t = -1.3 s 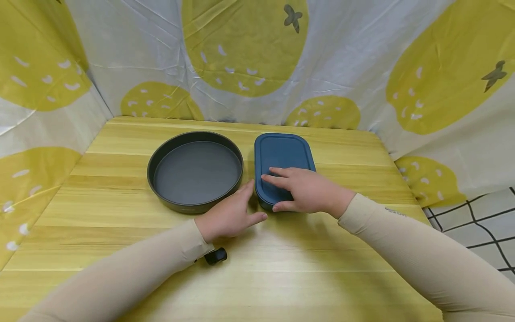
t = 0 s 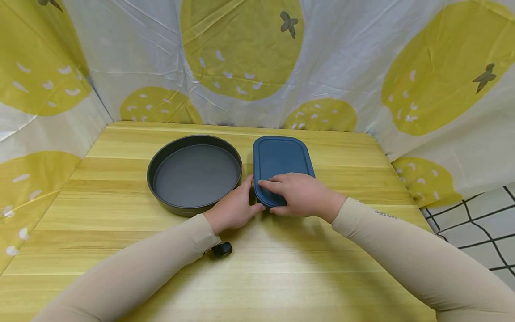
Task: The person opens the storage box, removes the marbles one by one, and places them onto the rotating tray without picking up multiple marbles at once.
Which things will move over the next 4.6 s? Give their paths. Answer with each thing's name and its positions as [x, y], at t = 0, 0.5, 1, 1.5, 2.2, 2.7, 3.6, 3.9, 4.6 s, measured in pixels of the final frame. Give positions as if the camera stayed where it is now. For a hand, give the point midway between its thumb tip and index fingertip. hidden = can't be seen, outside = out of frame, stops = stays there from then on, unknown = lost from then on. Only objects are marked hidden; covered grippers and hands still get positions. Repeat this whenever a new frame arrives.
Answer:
blue box lid: [283, 170] [283, 169] [285, 168] [285, 166] [287, 152] [292, 148] [320, 157] [325, 157] [335, 162]
right hand: [271, 198] [271, 196] [275, 191] [277, 189] [292, 174] [307, 168] [336, 163] [343, 166] [358, 179]

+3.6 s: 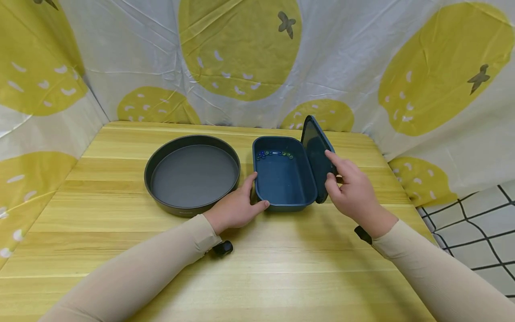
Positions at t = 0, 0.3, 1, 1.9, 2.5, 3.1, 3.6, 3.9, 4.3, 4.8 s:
blue box lid: [319, 157] [324, 156] [334, 161] [337, 170] [331, 174] [330, 163] stops
left hand: [268, 187] [268, 187] [268, 187] [268, 187] [268, 187] [246, 173] [157, 148] [155, 160] [161, 165] [162, 167]
right hand: [334, 163] [341, 166] [355, 178] [360, 192] [358, 192] [343, 165] [298, 138] [276, 137] [269, 153] [269, 161]

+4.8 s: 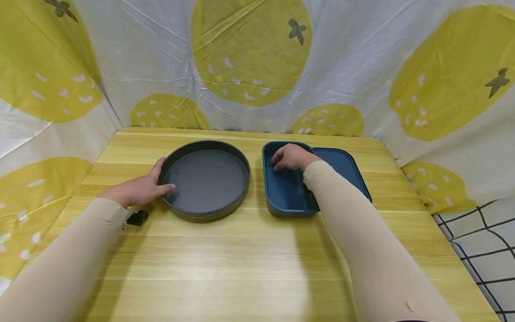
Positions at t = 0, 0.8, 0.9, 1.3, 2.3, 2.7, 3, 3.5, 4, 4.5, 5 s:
green glass marble: hidden hidden hidden hidden hidden [274, 156] [262, 156] [241, 167] [237, 169] [195, 163] [195, 163]
right hand: [278, 166] [276, 166] [275, 167] [273, 170] [275, 169] [277, 156] [264, 159] [241, 169] [237, 172] [253, 159] [280, 161]

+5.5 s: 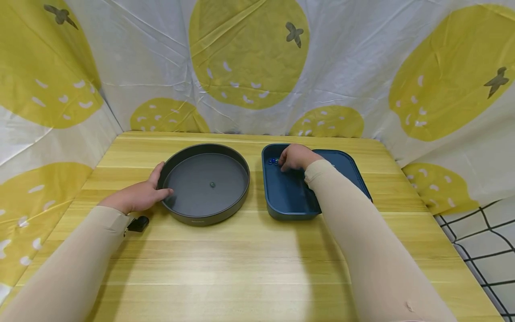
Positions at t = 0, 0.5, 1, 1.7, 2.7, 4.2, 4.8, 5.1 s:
blue glass marble: hidden hidden hidden hidden [269, 173] [253, 157] [235, 165] [229, 169]
right hand: [285, 167] [282, 168] [276, 171] [273, 175] [273, 176] [259, 159] [240, 167] [234, 171]

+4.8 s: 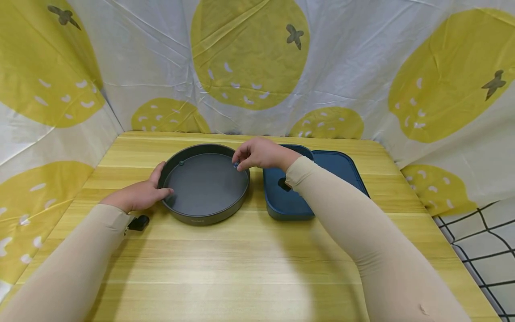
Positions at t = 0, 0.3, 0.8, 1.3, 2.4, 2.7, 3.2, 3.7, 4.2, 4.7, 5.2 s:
blue glass marble: [236, 164] [230, 168] [222, 174] [189, 162] stops
right hand: [241, 167] [235, 171] [227, 177] [224, 177] [278, 164] [280, 169] [278, 168] [274, 171] [274, 175] stops

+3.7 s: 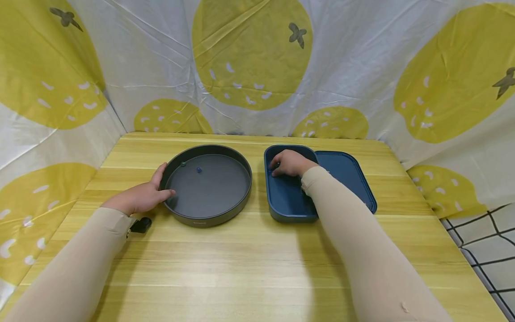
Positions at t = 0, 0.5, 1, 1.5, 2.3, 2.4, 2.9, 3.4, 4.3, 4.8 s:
blue glass marble: hidden hidden hidden [271, 174] [263, 158] [260, 158] [243, 164] [233, 171] [222, 193] [222, 193]
right hand: [276, 172] [277, 176] [276, 177] [276, 177] [268, 160] [264, 160] [248, 166] [237, 174] [243, 167] [277, 165]

